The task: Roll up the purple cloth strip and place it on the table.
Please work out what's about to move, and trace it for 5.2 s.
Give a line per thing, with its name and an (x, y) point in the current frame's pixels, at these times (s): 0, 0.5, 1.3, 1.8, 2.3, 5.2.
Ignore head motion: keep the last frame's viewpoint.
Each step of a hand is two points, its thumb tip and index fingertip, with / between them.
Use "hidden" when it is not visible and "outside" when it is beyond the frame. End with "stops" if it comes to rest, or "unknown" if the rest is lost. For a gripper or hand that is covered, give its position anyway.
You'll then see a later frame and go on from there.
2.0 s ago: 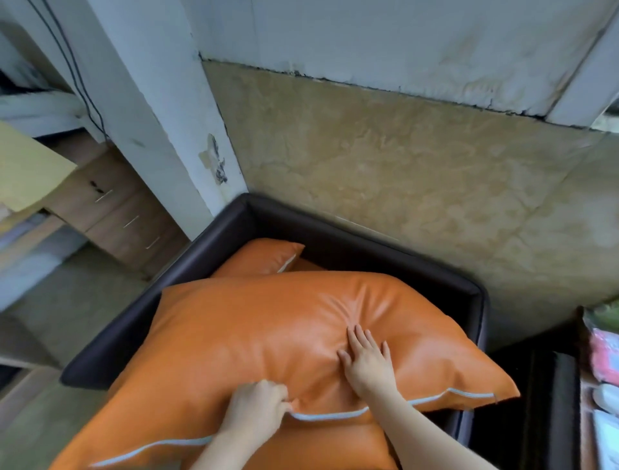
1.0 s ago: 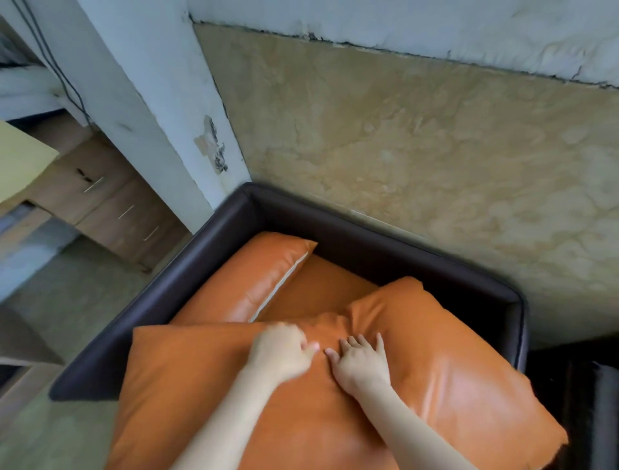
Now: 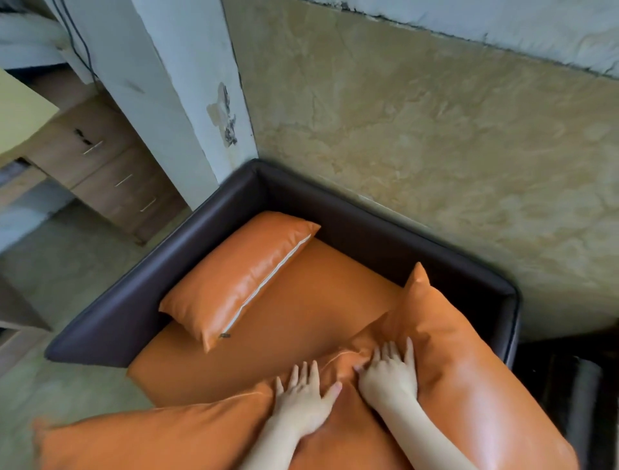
large orange leather cushion: (348, 426) (337, 426) (237, 304) (223, 343) (228, 344) (366, 377)
small orange leather cushion: (348, 465) (348, 465) (348, 465) (345, 413) (347, 415) hidden
left hand: (335, 376)/(310, 353) (319, 356)/(307, 367) (258, 196)/(248, 216) (228, 254)/(223, 280) (237, 250)/(231, 274) unknown
right hand: (357, 352)/(378, 334) (361, 323)/(356, 299) (416, 392)/(433, 381) (358, 428)/(388, 418) (387, 449)/(382, 443) (352, 303)/(366, 279)

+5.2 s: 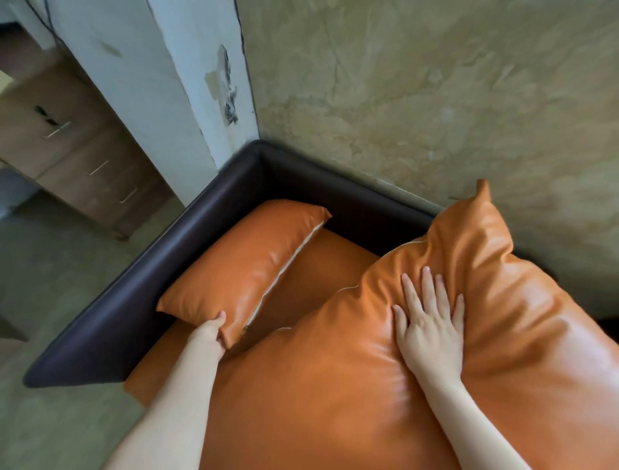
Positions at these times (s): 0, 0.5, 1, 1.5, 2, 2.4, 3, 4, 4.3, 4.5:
large orange leather cushion: (397, 378) (403, 381) (445, 375) hidden hidden hidden hidden hidden hidden hidden
small orange cushion with white zipper: hidden hidden (249, 229) (286, 272) (278, 272) (280, 274) (278, 268) hidden hidden hidden
purple cloth strip: hidden (207, 282) (207, 282) (207, 282) (207, 282) (208, 277) (189, 261) hidden hidden hidden
right hand: (399, 305)/(410, 276) (399, 308)/(408, 281) (371, 268)/(393, 237) (264, 306)/(243, 257) (252, 294)/(259, 262) (252, 302)/(259, 273) (249, 304)/(253, 267) unknown

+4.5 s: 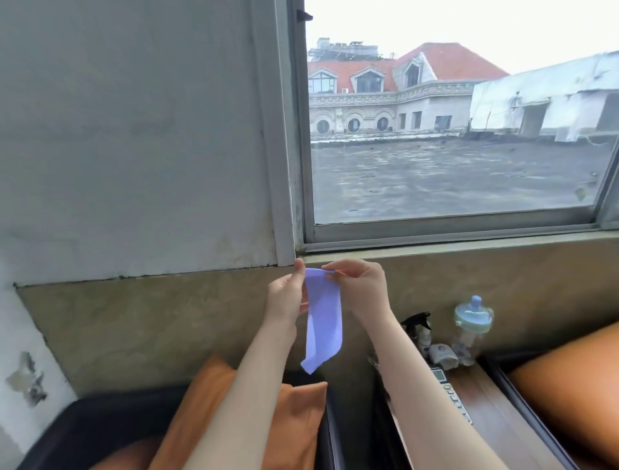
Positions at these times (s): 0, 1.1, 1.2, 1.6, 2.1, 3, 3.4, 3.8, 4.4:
purple cloth strip: (323, 318) (340, 340) (339, 343) (319, 324) (336, 341) (337, 340) (339, 330) (335, 336) (333, 335)
left hand: (304, 261)/(317, 276) (320, 265)/(322, 275) (319, 268)/(321, 276) (313, 274)/(316, 270) (326, 286)/(327, 277) (329, 279)/(330, 275) stops
right hand: (330, 276)/(323, 271) (335, 271)/(331, 267) (336, 274)/(330, 267) (327, 276)/(324, 267) (338, 274)/(336, 270) (339, 275)/(337, 271) (346, 278)/(344, 273) (347, 275)/(347, 267) (348, 282)/(346, 275)

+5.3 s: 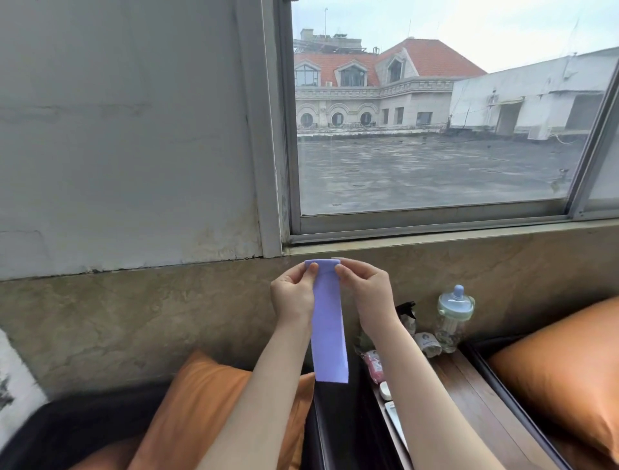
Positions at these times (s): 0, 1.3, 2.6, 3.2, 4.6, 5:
purple cloth strip: (329, 320) (333, 314) (335, 299) (336, 297) (332, 297) (332, 302)
left hand: (315, 266)/(321, 263) (318, 269)/(317, 265) (321, 265)/(323, 268) (321, 266)/(321, 258) (329, 277)/(327, 280) (319, 270)/(330, 276)

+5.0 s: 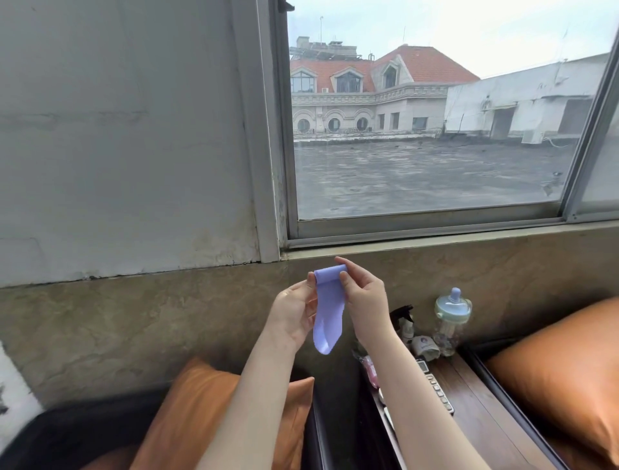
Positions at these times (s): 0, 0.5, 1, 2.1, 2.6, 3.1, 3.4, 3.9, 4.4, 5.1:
purple cloth strip: (329, 306) (324, 304) (327, 304) (375, 337) (411, 340) (446, 332) (457, 346) (467, 396) (476, 415) (453, 364)
left hand: (316, 274)/(327, 280) (317, 278)/(317, 272) (319, 277)/(319, 277) (367, 329)/(361, 307) (401, 337)/(397, 323) (435, 334)/(433, 322) (446, 349)/(446, 343) (458, 403)/(456, 399) (468, 418)/(458, 417) (444, 376)/(440, 372)
right hand: (340, 273)/(333, 261) (338, 278)/(329, 264) (337, 282)/(336, 269) (388, 323)/(378, 310) (422, 331)/(412, 319) (454, 333)/(448, 324) (462, 347)/(456, 341) (479, 396)/(464, 386) (492, 423)/(479, 415) (459, 370)/(459, 368)

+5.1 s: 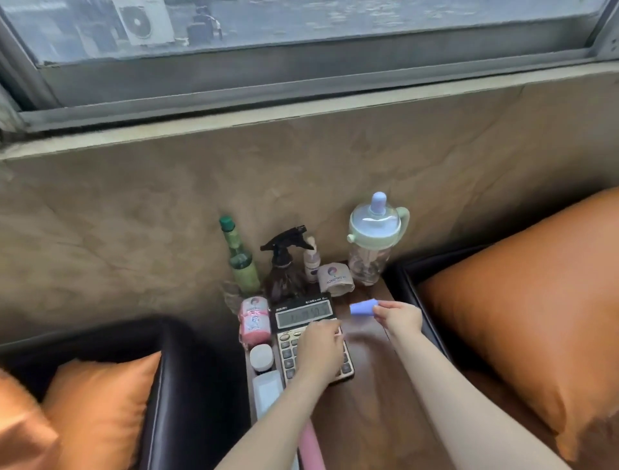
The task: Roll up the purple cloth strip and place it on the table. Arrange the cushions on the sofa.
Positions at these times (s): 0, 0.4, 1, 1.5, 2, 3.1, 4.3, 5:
purple cloth strip: (364, 307) (344, 299) stops
large plump orange cushion: (551, 305) (551, 305) (551, 305) (551, 305) (551, 305) (551, 305) (551, 305) outside
left hand: (342, 332)/(340, 324) (357, 359)/(346, 347) (354, 361)/(343, 351) (363, 338)/(347, 302) (526, 461)/(476, 378) outside outside/(549, 385) outside
right hand: (372, 314)/(374, 309) (350, 300)/(353, 297) (353, 291)/(353, 293) (376, 323)/(379, 303) (543, 453)/(545, 399) outside outside unknown

